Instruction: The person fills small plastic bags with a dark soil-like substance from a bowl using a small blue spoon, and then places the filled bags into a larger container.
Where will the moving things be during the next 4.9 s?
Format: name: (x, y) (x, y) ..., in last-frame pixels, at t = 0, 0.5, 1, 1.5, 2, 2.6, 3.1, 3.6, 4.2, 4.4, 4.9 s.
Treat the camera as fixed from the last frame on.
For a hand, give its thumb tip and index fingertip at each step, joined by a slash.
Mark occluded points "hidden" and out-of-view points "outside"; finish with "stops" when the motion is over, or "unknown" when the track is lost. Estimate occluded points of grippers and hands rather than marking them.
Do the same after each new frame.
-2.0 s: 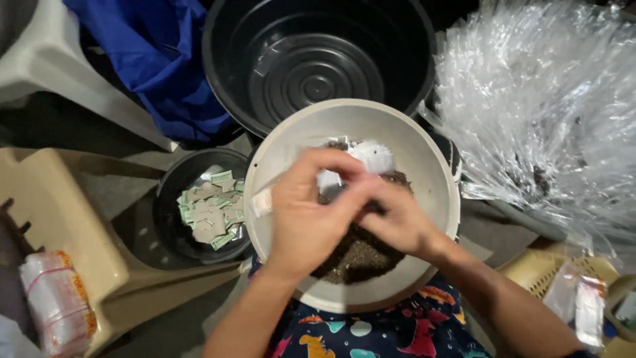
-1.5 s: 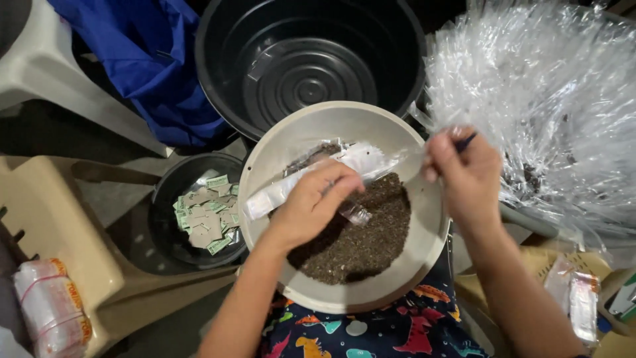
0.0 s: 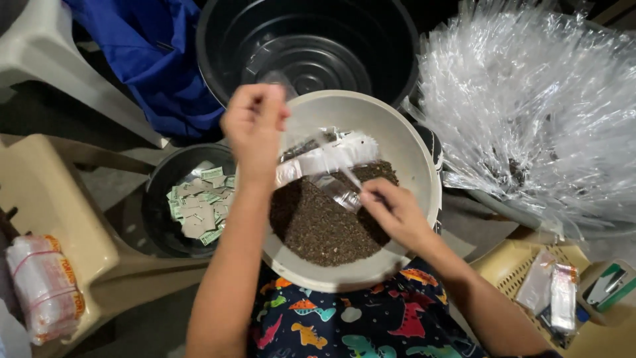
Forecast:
small blue spoon: hidden (536, 141) (313, 210) (363, 180) (365, 195) (368, 218) (371, 168) (390, 165) (527, 138) (502, 141) (417, 148)
small clear plastic bag: hidden hidden (326, 177) (340, 215) (336, 177) (339, 183) (345, 168) (363, 171) hidden hidden hidden
left hand: (277, 90)/(280, 93) (365, 161)/(366, 169) (343, 166)/(335, 160) (350, 222)/(331, 216) (363, 125)/(336, 111) (328, 149)/(335, 146) (340, 158)/(344, 157) (362, 165)/(361, 168) (364, 159)/(371, 162) (378, 152)/(381, 150) (371, 182)/(361, 155)
right hand: (363, 197)/(359, 194) (519, 143)/(542, 134) (325, 185)/(318, 199) (361, 158)/(357, 175) (323, 204)/(319, 201) (362, 213)/(345, 209) (355, 162)/(353, 168) (369, 161)/(368, 151) (520, 138)/(529, 135) (516, 120)/(502, 123) (422, 128)/(407, 132)

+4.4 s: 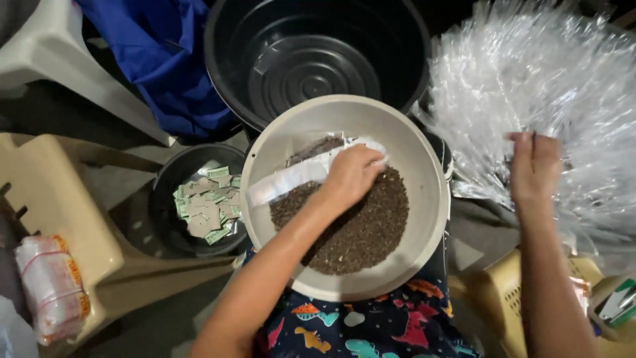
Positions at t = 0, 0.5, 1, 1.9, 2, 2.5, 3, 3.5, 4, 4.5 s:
small blue spoon: (511, 153) (423, 161) (346, 175) hidden hidden hidden (382, 169) (397, 178) (399, 182) (400, 185)
small clear plastic bag: hidden (365, 182) (317, 195) (339, 188) (344, 187) (365, 196) (358, 181) (356, 183) hidden hidden
left hand: (384, 163)/(386, 161) (375, 194)/(366, 166) (334, 189)/(319, 179) (365, 143)/(332, 119) (368, 151)/(340, 134) (321, 149)/(326, 148) (350, 169)/(356, 170) (368, 196)/(360, 177) (372, 175)/(369, 180) (374, 168)/(373, 171)
right hand: (526, 134)/(511, 136) (429, 142)/(413, 145) (333, 194)/(325, 186) (328, 211)/(329, 209) (331, 217)/(329, 205) (380, 214)/(364, 202) (361, 166)/(362, 165) (366, 175)/(369, 150) (516, 152)/(520, 150) (400, 173)/(392, 165)

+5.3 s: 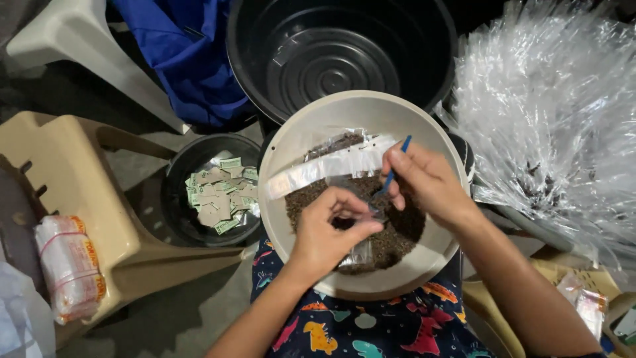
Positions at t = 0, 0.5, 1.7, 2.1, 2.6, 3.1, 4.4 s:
small blue spoon: (393, 173) (379, 195) hidden (493, 132) (413, 161) (423, 182) (397, 187)
small clear plastic bag: (362, 239) (357, 219) (372, 184) (403, 166) (389, 186) (384, 189) hidden
left hand: (381, 228)/(362, 208) (381, 169)/(383, 163) (391, 157)/(364, 132) (362, 179)/(373, 201) (378, 192)/(394, 182) (380, 175)/(370, 168) (400, 165)/(402, 167)
right hand: (393, 151)/(382, 170) (387, 184)/(375, 161) (344, 206)/(346, 198) (474, 115)/(466, 131) (404, 155)/(395, 164) (399, 185)/(393, 194) (403, 173)/(386, 174)

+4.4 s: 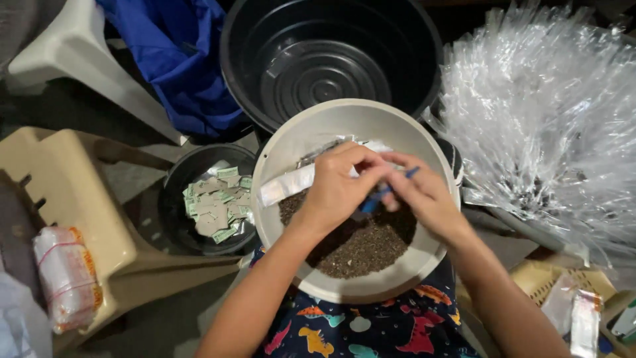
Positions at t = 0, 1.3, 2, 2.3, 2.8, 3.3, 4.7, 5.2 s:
small blue spoon: (386, 190) (400, 172) (470, 142) (439, 153) (398, 167) (409, 180) hidden (366, 202)
small clear plastic bag: (365, 202) (362, 245) (401, 164) (359, 197) (367, 176) (383, 194) hidden hidden
left hand: (386, 169)/(387, 171) (382, 217)/(355, 183) (364, 175)/(368, 185) (356, 175)/(359, 156) (361, 175)/(365, 166) (373, 196)/(372, 190) (378, 171)/(388, 161) (352, 217)/(331, 207)
right hand: (390, 177)/(375, 178) (402, 156)/(389, 163) (453, 133)/(451, 147) (367, 226)/(359, 226) (373, 159)/(383, 162) (391, 180)/(388, 192) (356, 185)/(355, 203) (363, 186)/(360, 200)

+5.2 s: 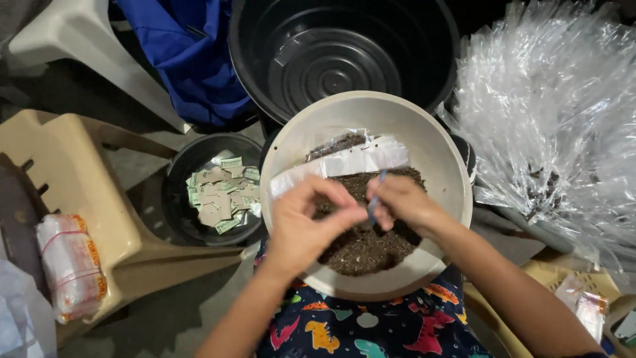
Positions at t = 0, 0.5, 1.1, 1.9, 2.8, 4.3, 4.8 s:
small blue spoon: (376, 198) hidden hidden (422, 177) hidden (450, 144) (485, 144)
small clear plastic bag: (360, 225) (375, 190) (384, 174) (395, 175) hidden hidden hidden
small clear plastic bag: hidden hidden hidden hidden hidden (372, 230) (415, 167)
left hand: (367, 215)/(346, 204) (406, 152)/(381, 131) (350, 153)/(355, 151) (388, 175)/(379, 165) (389, 172)/(398, 169) (398, 192)/(375, 170) (389, 182)/(397, 197)
right hand: (374, 181)/(369, 195) (399, 171)/(388, 173) (423, 170)/(422, 178) (407, 168)/(400, 174) (556, 166)/(568, 163) (444, 134)/(422, 136) (454, 134)/(457, 140)

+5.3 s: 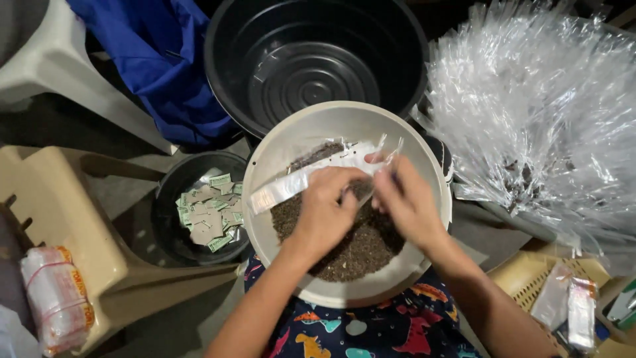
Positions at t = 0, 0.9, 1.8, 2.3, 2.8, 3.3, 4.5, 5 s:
small blue spoon: (425, 162) (393, 188) (457, 171) (335, 221) (369, 189) hidden (399, 188) hidden
small clear plastic bag: (378, 171) (360, 192) hidden hidden hidden hidden hidden hidden
small clear plastic bag: hidden hidden hidden (300, 214) (346, 244) (345, 191) (366, 191) (359, 174)
left hand: (350, 193)/(370, 178) (355, 164)/(356, 168) (375, 162)/(378, 163) (317, 195)/(293, 187) (371, 230)/(345, 198) (386, 200)/(363, 146) (361, 181)/(355, 174) (327, 102)/(328, 112)
right hand: (380, 171)/(372, 164) (370, 177)/(364, 172) (468, 144)/(446, 166) (326, 206)/(330, 217) (363, 177)/(352, 184) (351, 205)/(346, 190) (383, 178)/(377, 190) (380, 202)/(374, 201)

